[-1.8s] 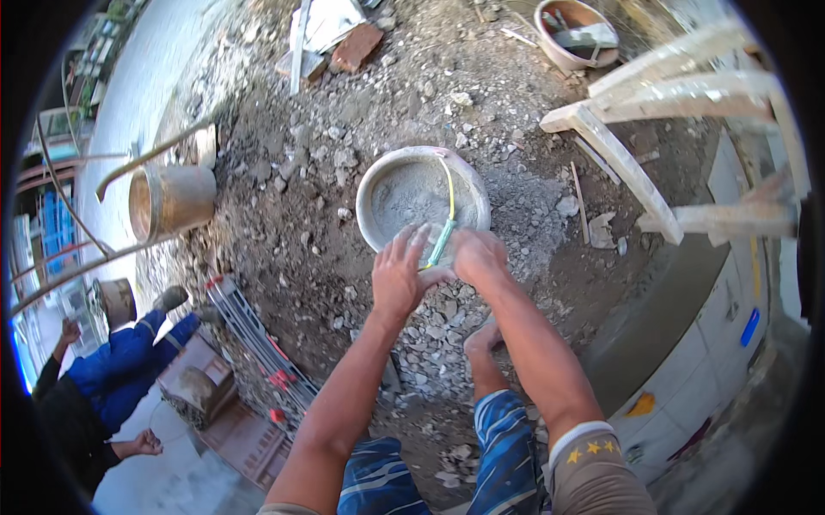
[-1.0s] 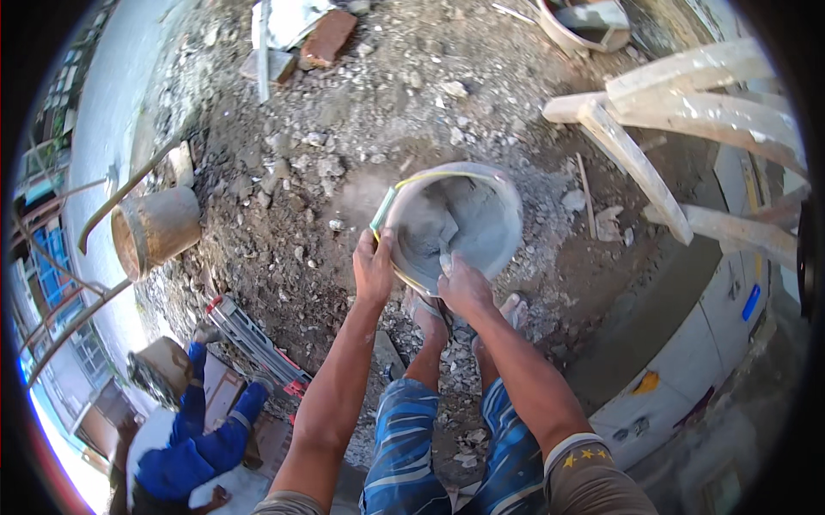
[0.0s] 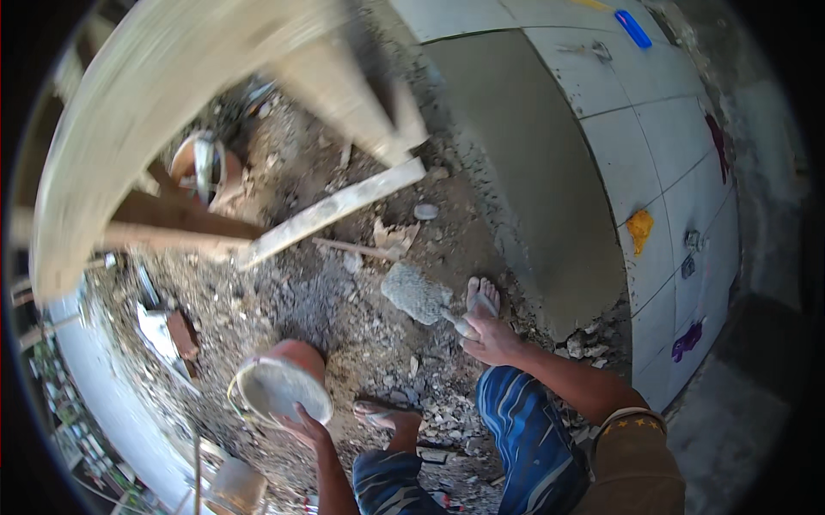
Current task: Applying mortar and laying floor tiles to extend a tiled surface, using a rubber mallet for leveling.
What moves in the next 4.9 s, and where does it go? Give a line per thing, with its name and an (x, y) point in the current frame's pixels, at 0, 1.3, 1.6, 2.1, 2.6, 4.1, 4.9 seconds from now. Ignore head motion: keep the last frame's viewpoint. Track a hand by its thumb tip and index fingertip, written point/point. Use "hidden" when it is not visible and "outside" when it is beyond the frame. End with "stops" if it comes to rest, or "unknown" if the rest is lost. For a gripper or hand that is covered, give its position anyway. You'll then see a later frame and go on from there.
metal trowel with wooden handle: (428, 300) (471, 68) (477, 65) (522, 59) (494, 83) (506, 124) (536, 137)
left hand: (295, 407)/(273, 416) (394, 206)/(368, 184) (385, 212)/(362, 180) (394, 213)/(372, 189) (394, 213)/(371, 183) (389, 204)/(367, 181) (388, 203)/(364, 182)
right hand: (464, 345)/(465, 325) (472, 88)/(476, 87) (480, 86)/(484, 86) (519, 70)/(522, 71) (507, 104)/(508, 103) (520, 154)/(519, 152) (543, 167)/(543, 164)

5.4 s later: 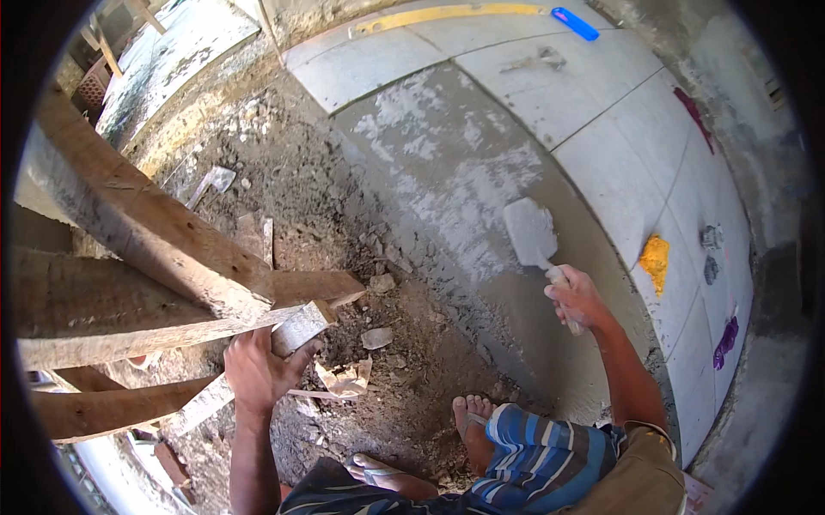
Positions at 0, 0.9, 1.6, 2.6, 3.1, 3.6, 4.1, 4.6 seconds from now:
cement bucket with yellow and green handle: (290, 507) (290, 507) (281, 492) (283, 506) outside hidden hidden hidden
metal trowel with wooden handle: (536, 245) (414, 338) (278, 507) (260, 506) (358, 387) (538, 280) (562, 206) (493, 192)
left hand: (316, 345)/(270, 322) outside outside outside outside (440, 401)/(454, 384) (441, 397)/(458, 387) (442, 394)/(460, 390)
right hand: (547, 289)/(547, 282) (471, 355)/(466, 342) (292, 512)/(286, 502) (298, 508)/(289, 490) (430, 411)/(419, 388) (555, 333)/(555, 321) (568, 247)/(568, 240) (515, 234)/(513, 226)

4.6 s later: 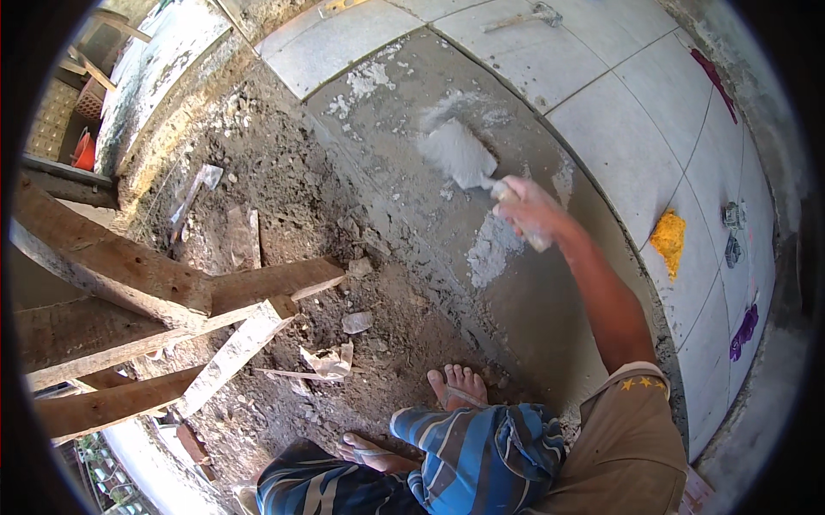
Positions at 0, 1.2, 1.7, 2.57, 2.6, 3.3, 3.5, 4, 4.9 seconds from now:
metal trowel with wooden handle: (473, 165) (578, 284) (623, 310) (630, 359) (632, 352) (626, 365) (631, 357) (619, 382) (550, 176)
right hand: (498, 212)/(498, 201) (588, 340)/(591, 326) (613, 358)/(617, 345) (608, 393)/(611, 388) (612, 385)/(616, 380) (606, 400)/(609, 397) (610, 396)/(613, 392) (596, 416)/(599, 416) (556, 210)/(560, 207)

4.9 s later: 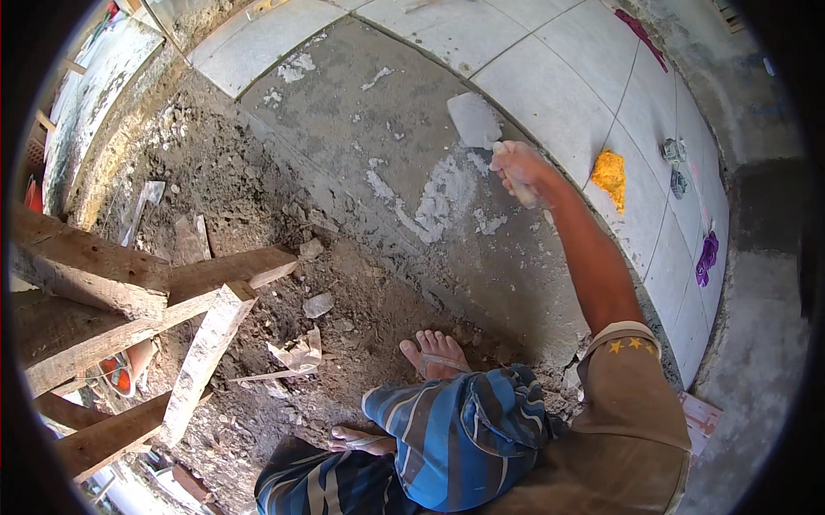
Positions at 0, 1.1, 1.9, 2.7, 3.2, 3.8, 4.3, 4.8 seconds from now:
cement bucket with yellow and green handle: hidden hidden (267, 510) outside (305, 509) (298, 514) outside outside
metal trowel with wooden handle: (482, 131) (494, 253) (447, 165) (594, 228) (510, 142) (268, 380) outside outside
left hand: (404, 347)/(419, 335) (404, 350)/(420, 332) (405, 347)/(421, 329) outside outside outside outside (639, 438)/(634, 406)
right hand: (493, 162)/(496, 159) (499, 311)/(506, 304) (440, 214)/(447, 208) (588, 272)/(594, 257) (508, 201)/(512, 189) (296, 403)/(269, 399) outside (398, 504)/(376, 480)

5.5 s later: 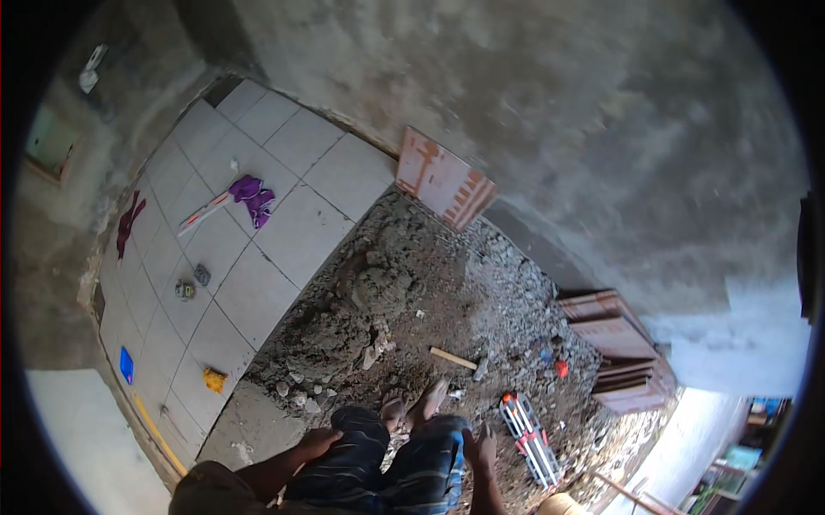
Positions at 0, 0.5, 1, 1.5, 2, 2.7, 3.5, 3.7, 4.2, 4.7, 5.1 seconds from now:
square grey floor tile with terracotta back: (443, 179) (438, 175) (437, 183) (448, 188) (361, 227) (239, 483) (223, 473) (225, 467) stops
left hand: (340, 433)/(334, 443) (384, 418)/(382, 426) (450, 385)/(442, 388) (454, 361)/(461, 369) (361, 329)/(376, 314) outside (243, 498)/(248, 494) (244, 490)/(247, 486) (244, 484)/(248, 481) stops
right hand: (460, 436)/(483, 426) (455, 186)/(461, 164) (451, 180)/(454, 163) (450, 182)/(458, 175) (383, 222)/(396, 210) (201, 439)/(213, 425) (209, 462)/(206, 455) (213, 452)/(211, 446) (215, 446)/(213, 441) stops

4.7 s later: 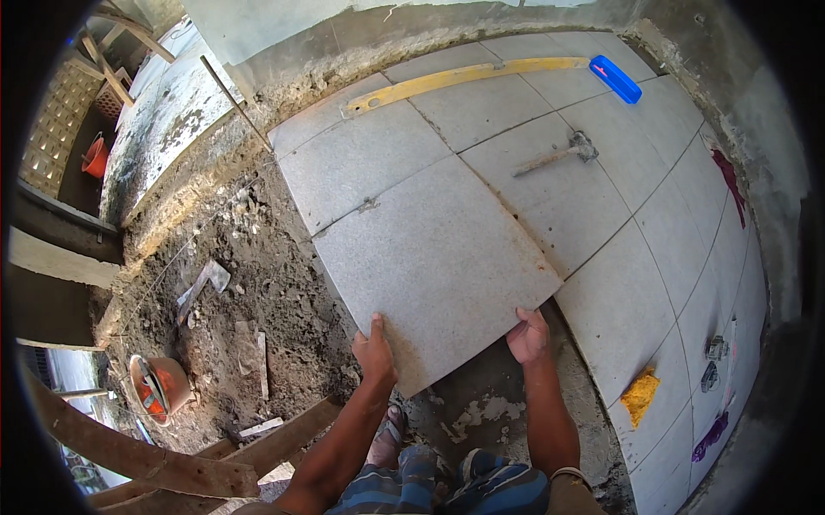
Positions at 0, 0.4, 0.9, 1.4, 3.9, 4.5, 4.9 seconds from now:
rubber mallet with wooden handle: (569, 151) (569, 151) (569, 151) (569, 151) (443, 193) (414, 198) (404, 208)
left hand: (376, 315)/(376, 318) (376, 317)/(380, 322) (378, 319)/(364, 320) (376, 304)/(339, 295) unknown
right hand: (520, 312)/(517, 286) (519, 313)/(517, 287) (521, 306)/(516, 310) (540, 306)/(524, 309) (445, 250)/(450, 258) (432, 266)/(441, 271) (422, 270)/(432, 275)

